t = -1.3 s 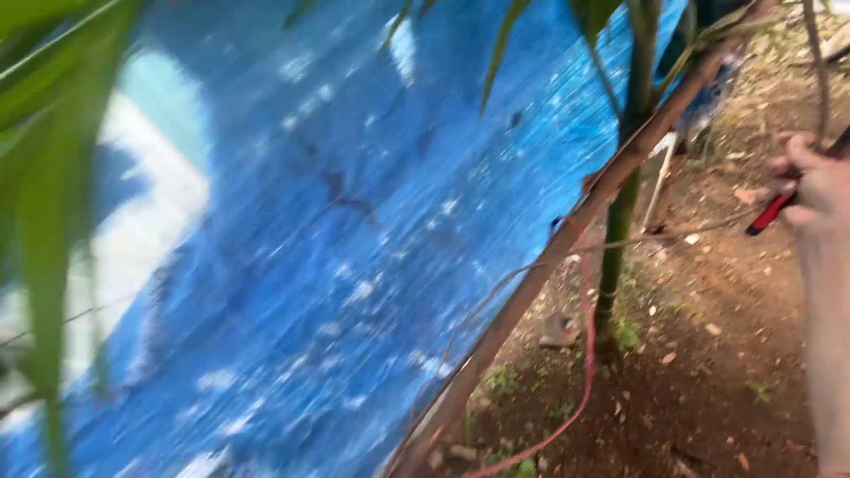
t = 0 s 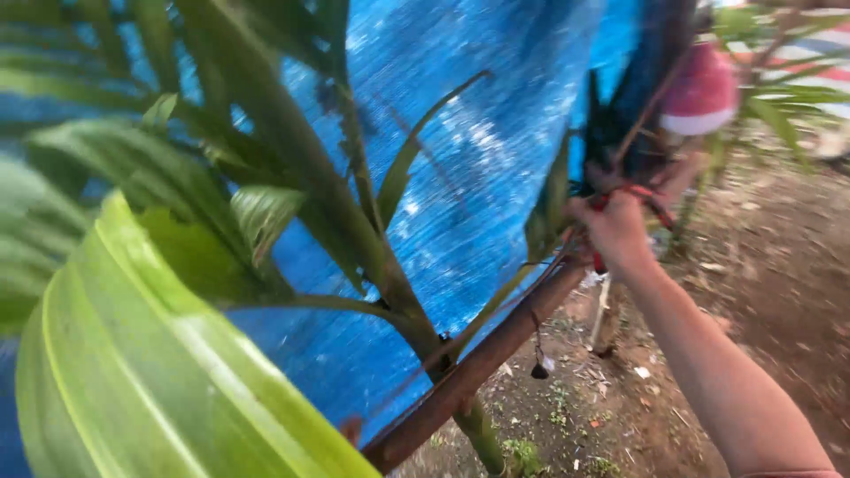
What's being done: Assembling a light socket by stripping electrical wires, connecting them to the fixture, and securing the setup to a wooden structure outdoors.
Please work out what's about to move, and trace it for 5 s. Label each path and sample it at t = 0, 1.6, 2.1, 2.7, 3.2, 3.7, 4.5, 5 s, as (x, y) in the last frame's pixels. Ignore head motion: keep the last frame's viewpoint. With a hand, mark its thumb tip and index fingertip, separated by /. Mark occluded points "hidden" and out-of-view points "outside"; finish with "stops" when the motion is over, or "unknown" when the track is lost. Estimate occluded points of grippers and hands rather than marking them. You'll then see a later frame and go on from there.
red and black pliers: (614, 202) outside (611, 211) (504, 230) (655, 119) (809, 230) (820, 316) (847, 341)
brown electrical wire: (564, 250) (469, 232) (500, 254) (477, 276) (515, 275) (509, 262) (539, 251) (521, 249)
left hand: (286, 364)/(287, 345) (461, 250)/(460, 257) (481, 286)/(476, 292) (526, 273)/(512, 254) (525, 322)/(518, 304) (526, 230)/(533, 230) (645, 204)/(647, 208) (610, 194)/(588, 204)
right hand: (572, 201)/(583, 197) (831, 254)/(790, 228) (605, 178)/(583, 164) (491, 221)/(492, 204) (628, 100)/(624, 80) (792, 225)/(782, 199) (796, 308)/(787, 293) (823, 329)/(814, 311)

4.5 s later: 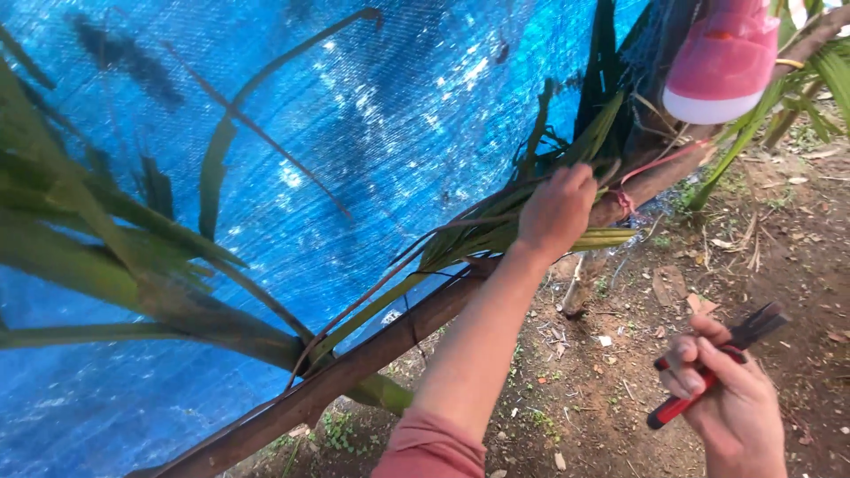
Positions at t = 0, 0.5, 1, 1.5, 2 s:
red and black pliers: (717, 364) (745, 390) (709, 368) (655, 400) (571, 374)
brown electrical wire: (458, 223) (434, 221) (451, 194) (417, 236) (417, 236)
left hand: (586, 189)/(589, 192) (544, 171)/(522, 177) (464, 208)/(445, 174) (398, 427)/(399, 409) outside
right hand: (699, 347)/(694, 330) (728, 370)/(726, 350) (691, 350)/(687, 331) (636, 389)/(625, 369) (548, 383)/(536, 355)

